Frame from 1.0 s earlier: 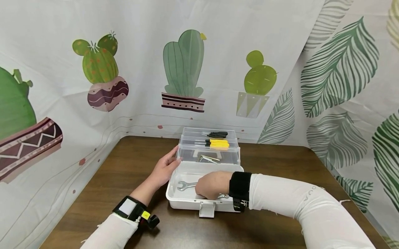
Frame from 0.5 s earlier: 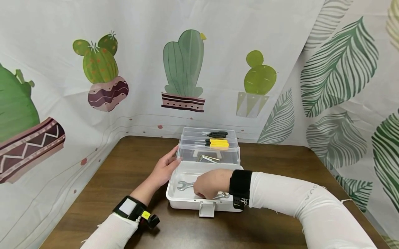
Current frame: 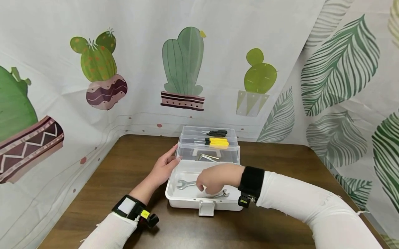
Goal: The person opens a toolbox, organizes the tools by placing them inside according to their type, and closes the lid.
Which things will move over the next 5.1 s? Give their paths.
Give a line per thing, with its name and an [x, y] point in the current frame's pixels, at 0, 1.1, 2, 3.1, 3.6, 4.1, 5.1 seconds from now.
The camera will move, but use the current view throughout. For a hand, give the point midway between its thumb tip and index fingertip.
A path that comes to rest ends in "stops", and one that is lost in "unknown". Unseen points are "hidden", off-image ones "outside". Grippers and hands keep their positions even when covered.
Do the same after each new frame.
medium silver wrench: hidden [287, 202] [288, 199] [288, 198] [286, 196] [284, 195] [284, 194]
right hand: [204, 191] [276, 190] [282, 198] [282, 196] [280, 194] [276, 192] [275, 190]

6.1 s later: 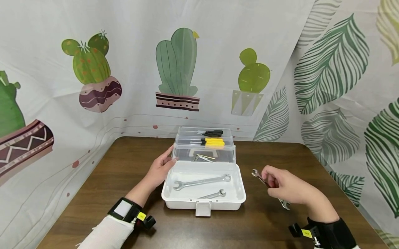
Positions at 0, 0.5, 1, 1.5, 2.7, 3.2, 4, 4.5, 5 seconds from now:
medium silver wrench: [271, 189] [264, 189] [248, 181] [225, 175] [205, 189] [206, 192] [208, 194] stops
right hand: [264, 185] [257, 185] [240, 175] [217, 172] [198, 189] [197, 194] [201, 195] stops

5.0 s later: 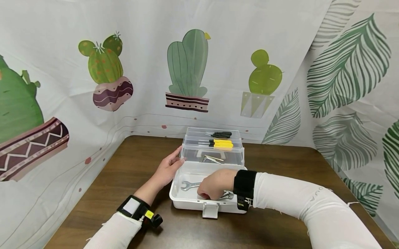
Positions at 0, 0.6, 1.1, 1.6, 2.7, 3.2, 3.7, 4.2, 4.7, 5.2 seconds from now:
left hand: [180, 152] [180, 152] [180, 152] [180, 152] [179, 152] [178, 154] [176, 161] [177, 165] stops
right hand: [209, 196] [212, 196] [212, 197] [210, 195] [247, 143] [244, 145] [237, 152] stops

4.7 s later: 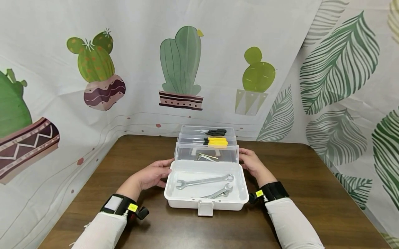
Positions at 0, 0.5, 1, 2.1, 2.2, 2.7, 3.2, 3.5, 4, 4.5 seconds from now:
right hand: [231, 152] [232, 152] [233, 149] [229, 141] [229, 141] [231, 135] [233, 130] [235, 126] [239, 125] [239, 127]

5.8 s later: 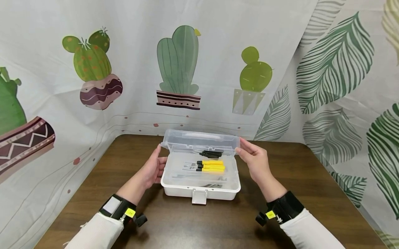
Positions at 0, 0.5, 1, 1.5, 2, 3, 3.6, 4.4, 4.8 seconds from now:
left hand: [165, 153] [167, 158] [167, 161] [169, 157] [168, 155] [170, 152] [170, 152] unknown
right hand: [236, 144] [234, 152] [232, 162] [230, 170] [229, 169] [208, 195] [203, 198] [202, 194] [204, 190]

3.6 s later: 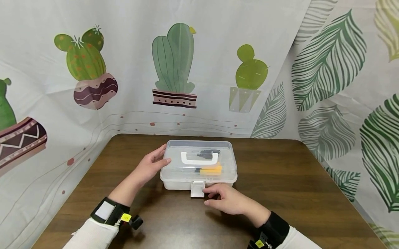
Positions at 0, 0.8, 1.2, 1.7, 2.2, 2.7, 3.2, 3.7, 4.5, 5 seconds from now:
right hand: [201, 197] [200, 193] [201, 188] [203, 187] [203, 188] [203, 176] [203, 172] [203, 172] [203, 172] [211, 165]

